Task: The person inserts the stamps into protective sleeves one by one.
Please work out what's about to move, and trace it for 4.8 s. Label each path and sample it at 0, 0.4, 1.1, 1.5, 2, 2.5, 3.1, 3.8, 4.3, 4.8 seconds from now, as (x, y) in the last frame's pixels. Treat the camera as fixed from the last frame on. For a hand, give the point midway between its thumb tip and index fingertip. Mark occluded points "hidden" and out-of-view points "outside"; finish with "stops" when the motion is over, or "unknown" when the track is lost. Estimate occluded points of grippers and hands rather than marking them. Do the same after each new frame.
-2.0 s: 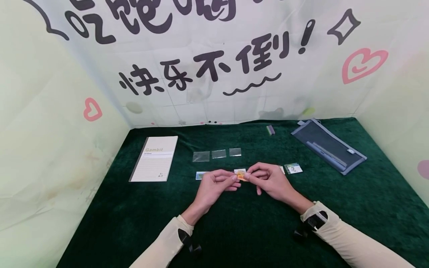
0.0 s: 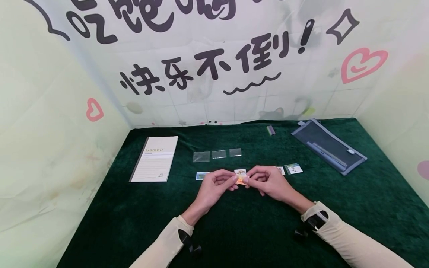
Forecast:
orange and yellow stamp: (241, 180) (241, 180) (240, 177) (240, 178) (240, 179) (240, 180) (242, 182) (247, 176) (259, 170) (257, 171)
small clear plastic sleeve: (235, 179) (236, 179) (236, 177) (237, 178) (239, 179) (239, 179) (241, 182) (247, 175) (259, 170) (257, 171)
left hand: (237, 177) (236, 177) (236, 174) (238, 175) (239, 176) (240, 177) (242, 180) (247, 172) (257, 168) (256, 169)
right hand: (246, 179) (247, 178) (248, 178) (247, 179) (246, 182) (246, 183) (245, 184) (249, 172) (261, 166) (260, 167)

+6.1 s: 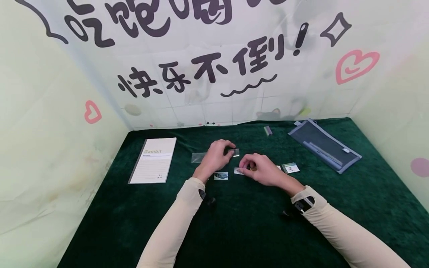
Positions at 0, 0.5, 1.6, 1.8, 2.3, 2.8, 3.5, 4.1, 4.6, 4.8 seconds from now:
small clear plastic sleeve: (234, 153) (234, 152) (227, 169) stops
left hand: (236, 150) (237, 151) (228, 164) stops

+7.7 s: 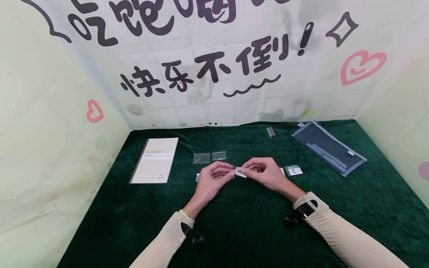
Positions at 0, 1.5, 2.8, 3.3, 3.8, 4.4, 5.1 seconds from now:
small clear plastic sleeve: (233, 170) (232, 169) (233, 172) (233, 173) (233, 173) (238, 175) (243, 172)

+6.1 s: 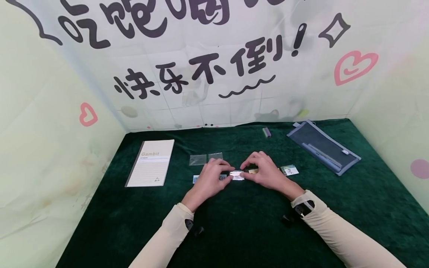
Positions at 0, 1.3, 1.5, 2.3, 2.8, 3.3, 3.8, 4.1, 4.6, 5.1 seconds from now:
blue-grey landscape stamp: (223, 177) (218, 180) (219, 177) (233, 170) (240, 165) stops
medium clear plastic sleeve: (215, 156) (217, 157) (217, 157) (221, 165) (225, 169) stops
left hand: (235, 174) (217, 155) (216, 156) (221, 161) (227, 168) stops
right hand: (242, 173) (224, 181) (224, 179) (236, 171) (244, 164) (244, 166) stops

